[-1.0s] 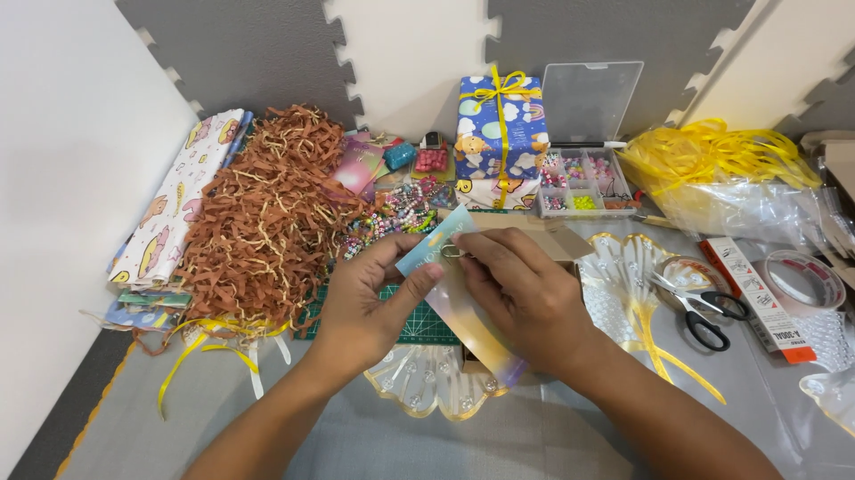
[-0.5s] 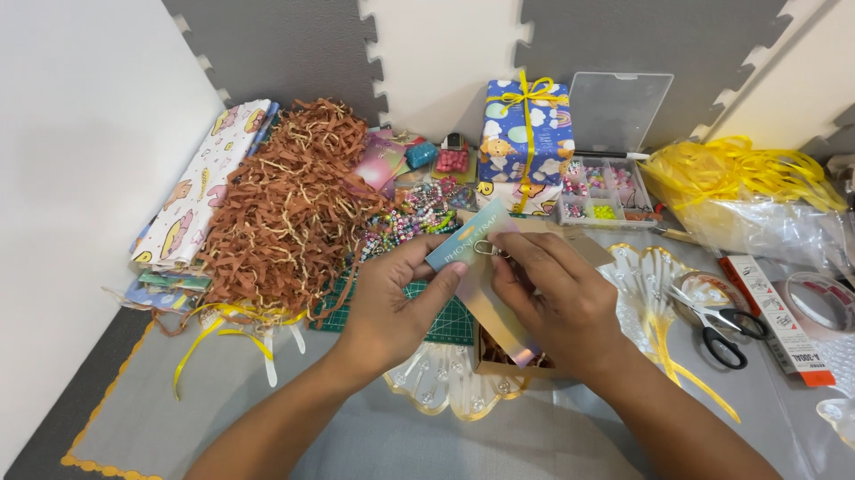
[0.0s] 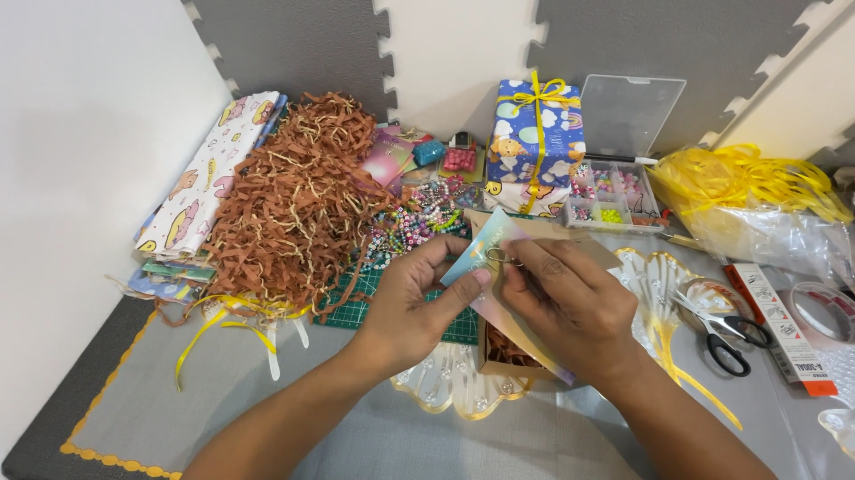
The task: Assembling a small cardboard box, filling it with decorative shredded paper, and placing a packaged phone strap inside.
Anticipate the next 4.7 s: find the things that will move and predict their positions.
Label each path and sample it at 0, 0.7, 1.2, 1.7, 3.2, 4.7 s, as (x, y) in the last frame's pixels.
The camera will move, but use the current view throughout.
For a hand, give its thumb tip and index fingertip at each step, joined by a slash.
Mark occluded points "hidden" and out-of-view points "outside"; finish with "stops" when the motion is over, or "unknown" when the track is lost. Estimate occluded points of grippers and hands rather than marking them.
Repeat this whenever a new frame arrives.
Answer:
pastel gradient backing card: (502, 301) (496, 320) (499, 308) (401, 302) (642, 334) (385, 151)
beaded phone strap with metal clasp: (500, 256) (493, 267) (504, 260) (471, 264) hidden hidden
left hand: (492, 272)/(497, 261) (479, 272)/(485, 278) (488, 271)/(489, 276) (394, 243)/(396, 247) (583, 364)/(568, 315) (410, 174)/(374, 180)
right hand: (507, 258)/(504, 254) (495, 271)/(492, 264) (507, 262)/(504, 259) (457, 211)/(444, 211) (668, 337)/(680, 325) (623, 339)/(634, 317)

